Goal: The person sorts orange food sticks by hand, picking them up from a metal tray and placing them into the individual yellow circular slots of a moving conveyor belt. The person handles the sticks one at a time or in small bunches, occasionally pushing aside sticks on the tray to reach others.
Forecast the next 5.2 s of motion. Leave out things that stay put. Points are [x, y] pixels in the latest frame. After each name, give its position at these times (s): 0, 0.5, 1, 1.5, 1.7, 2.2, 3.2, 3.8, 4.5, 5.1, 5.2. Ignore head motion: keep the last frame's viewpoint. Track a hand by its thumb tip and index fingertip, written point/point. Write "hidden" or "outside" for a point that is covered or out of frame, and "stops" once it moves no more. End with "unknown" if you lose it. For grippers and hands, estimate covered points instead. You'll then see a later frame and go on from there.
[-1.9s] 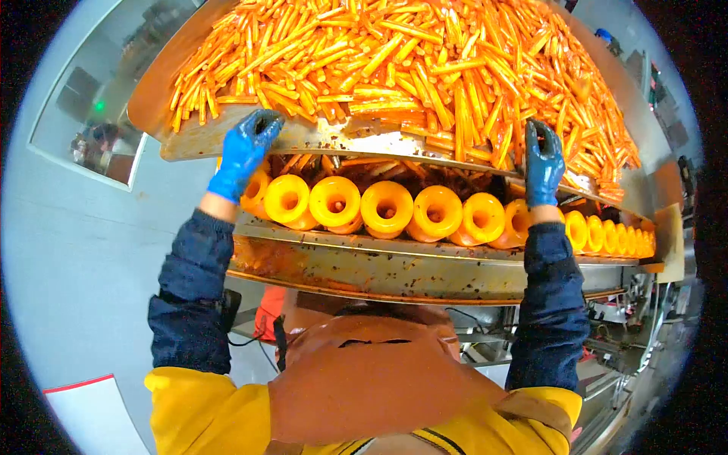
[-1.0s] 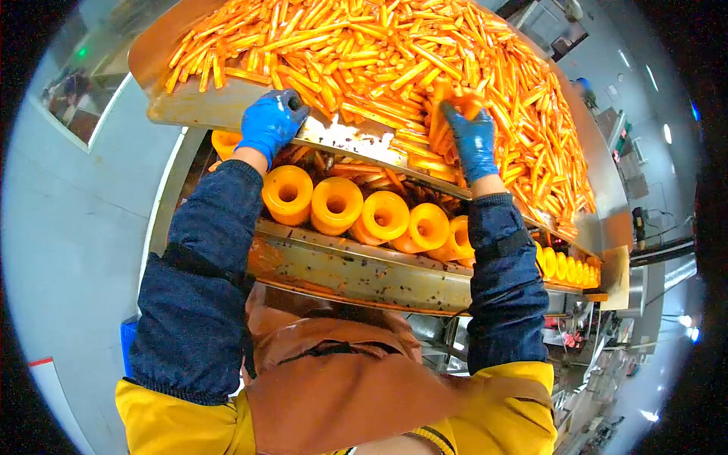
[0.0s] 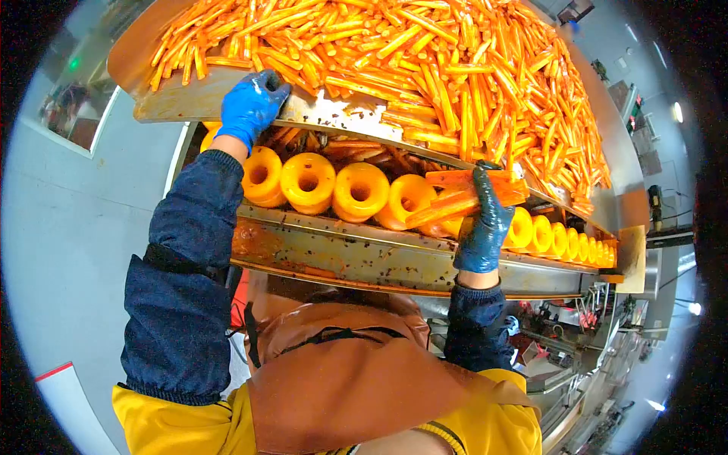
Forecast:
bunch of orange food sticks: [464, 193] [444, 198] [423, 190] [378, 180] [420, 186] [396, 179] hidden hidden hidden hidden hidden
bunch of orange food sticks: hidden hidden hidden hidden hidden hidden [433, 140] [499, 133] [423, 178] [417, 176] [378, 171]
right hand: [474, 177]/[482, 167] [435, 177]/[444, 161] [425, 174]/[427, 177] [377, 166]/[380, 142] [420, 161]/[425, 137] [392, 157]/[384, 143] [446, 162]/[440, 131] [492, 143]/[493, 116] [420, 177]/[417, 167] [411, 160]/[403, 148] [367, 159]/[366, 144]

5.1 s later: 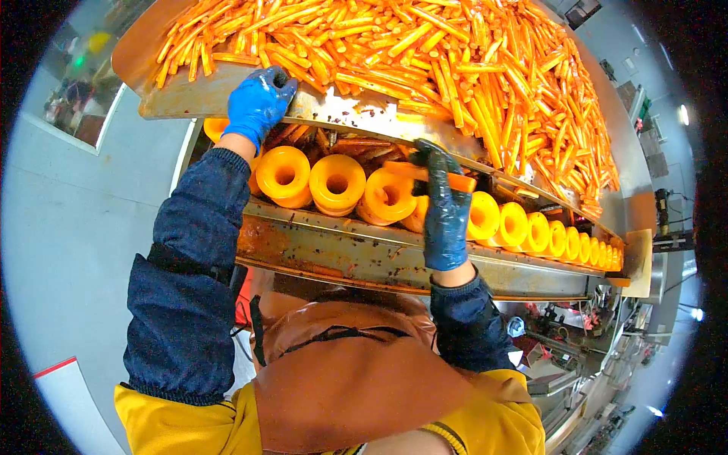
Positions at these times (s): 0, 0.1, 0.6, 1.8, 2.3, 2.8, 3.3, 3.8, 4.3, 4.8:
bunch of orange food sticks: [429, 176] [390, 171] hidden hidden hidden hidden hidden hidden hidden hidden
bunch of orange food sticks: hidden hidden [490, 108] [461, 185] [438, 187] [400, 181] [404, 167] [410, 177] hidden hidden
right hand: [423, 160]/[415, 148] [379, 159]/[377, 143] [485, 117]/[495, 101] [457, 174]/[459, 149] [437, 181]/[441, 159] [407, 168]/[415, 130] [399, 156]/[419, 116] [438, 149]/[430, 125] [477, 140]/[499, 128] [508, 129]/[511, 122]

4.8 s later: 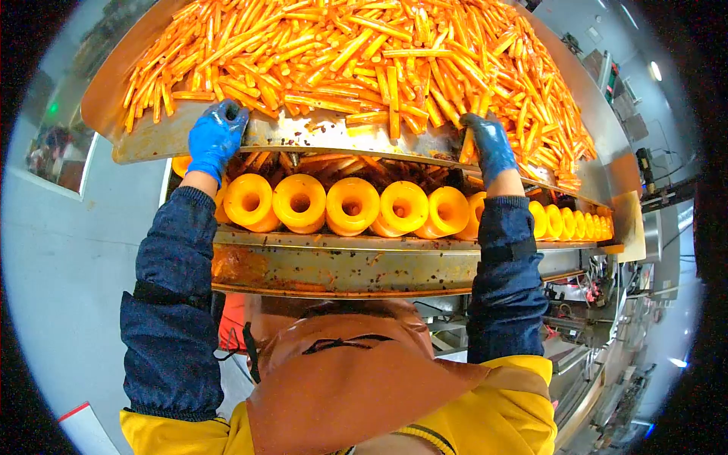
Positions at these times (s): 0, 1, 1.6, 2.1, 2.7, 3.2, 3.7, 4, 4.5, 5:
bunch of orange food sticks: [472, 134] [374, 169] [392, 186] [369, 193] hidden hidden hidden hidden hidden hidden
bunch of orange food sticks: hidden hidden hidden hidden hidden [469, 76] [479, 97] [468, 158] [431, 182] [447, 195]
right hand: [462, 119]/[465, 112] [359, 189]/[356, 158] [378, 175]/[387, 142] [371, 165]/[350, 157] [469, 144]/[480, 135] [457, 66]/[472, 65] [477, 86]/[475, 88] [464, 151]/[464, 130] [410, 182]/[415, 176] [427, 198]/[431, 193]

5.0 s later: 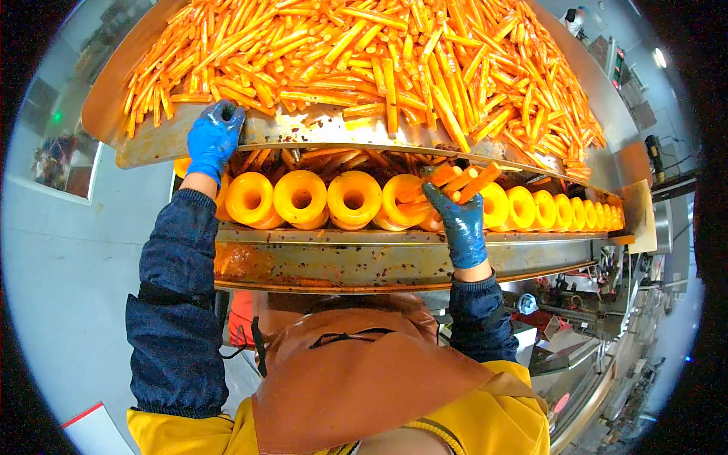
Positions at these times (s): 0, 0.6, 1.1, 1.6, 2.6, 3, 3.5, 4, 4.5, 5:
bunch of orange food sticks: [449, 187] [454, 192] [475, 192] [463, 188] hidden hidden hidden hidden hidden hidden
bunch of orange food sticks: hidden hidden hidden hidden [451, 99] [494, 121] [482, 191] [450, 200] [438, 191] [389, 170]
right hand: [428, 191]/[433, 185] [440, 186]/[441, 172] [470, 189]/[464, 181] [439, 177]/[429, 178] [439, 76]/[451, 71] [503, 102]/[506, 92] [464, 183]/[471, 177] [447, 187]/[449, 175] [459, 153]/[441, 139] [373, 151]/[368, 138]

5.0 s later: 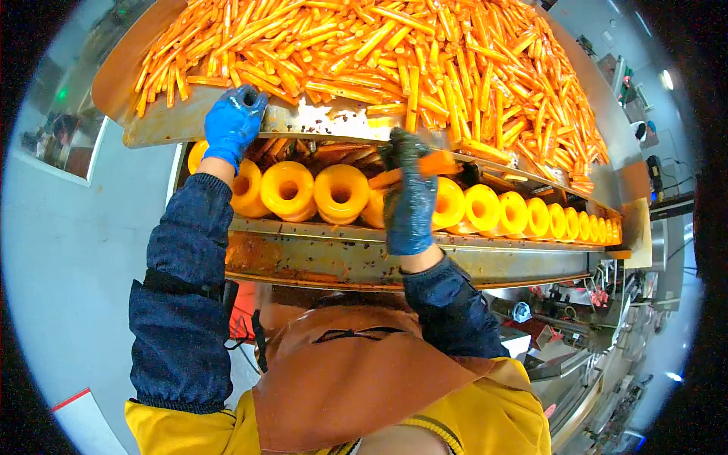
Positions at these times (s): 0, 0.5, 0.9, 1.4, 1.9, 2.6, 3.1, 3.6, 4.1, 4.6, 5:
bunch of orange food sticks: hidden hidden [506, 117] [503, 124] [459, 191] [426, 189] [452, 193] [507, 204] hidden hidden hidden
bunch of orange food sticks: hidden hidden hidden hidden hidden hidden hidden hidden [451, 102] [500, 155] [511, 198]
right hand: [402, 150]/[398, 136] [475, 154]/[483, 143] [494, 100]/[514, 108] [512, 108]/[500, 103] [451, 172]/[452, 153] [416, 181]/[419, 160] [440, 188]/[448, 169] [512, 186]/[515, 170] [445, 105]/[469, 88] [499, 128]/[495, 129] [527, 219]/[528, 187]

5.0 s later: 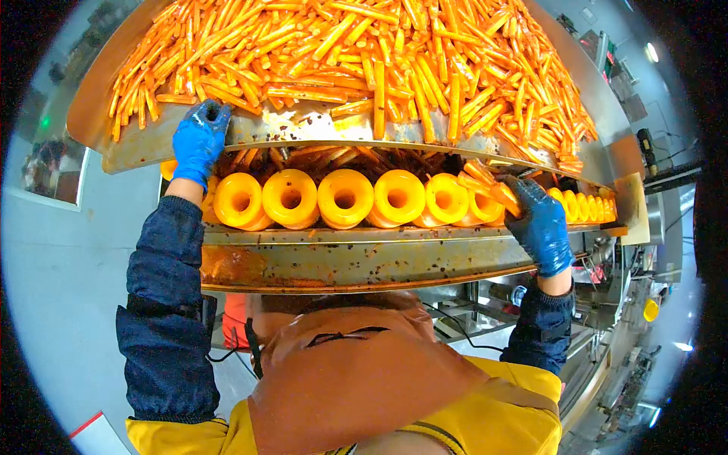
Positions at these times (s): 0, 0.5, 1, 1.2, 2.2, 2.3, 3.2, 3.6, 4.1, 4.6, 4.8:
bunch of orange food sticks: [491, 188] [477, 200] [508, 208] [491, 229] [516, 204] [512, 203] hidden hidden hidden hidden hidden
orange food stick: hidden hidden [486, 189] [468, 199] [456, 175] [456, 184] hidden hidden hidden hidden hidden
bunch of orange food sticks: hidden hidden hidden hidden hidden hidden [507, 115] [477, 115] [486, 179] [516, 194] [535, 204]
bunch of orange food sticks: hidden hidden hidden hidden hidden hidden [398, 100] [424, 78] [363, 68] [365, 174] [396, 176]
left hand: [228, 107]/[216, 111] [228, 106]/[218, 112] [424, 214]/[424, 174] [483, 219]/[481, 207] [462, 164]/[463, 161] [462, 174]/[464, 168] [416, 91]/[398, 68] [445, 113]/[425, 76] [385, 83]/[381, 64] [375, 180]/[381, 171] [410, 191]/[416, 173]
right hand: [510, 208]/[508, 174] [496, 227]/[485, 189] [499, 229]/[503, 209] [483, 240]/[490, 216] [508, 197]/[505, 181] [499, 194]/[500, 177] [498, 115]/[512, 118] [475, 108]/[489, 95] [484, 173]/[482, 161] [520, 183]/[524, 164] [538, 189]/[537, 174]

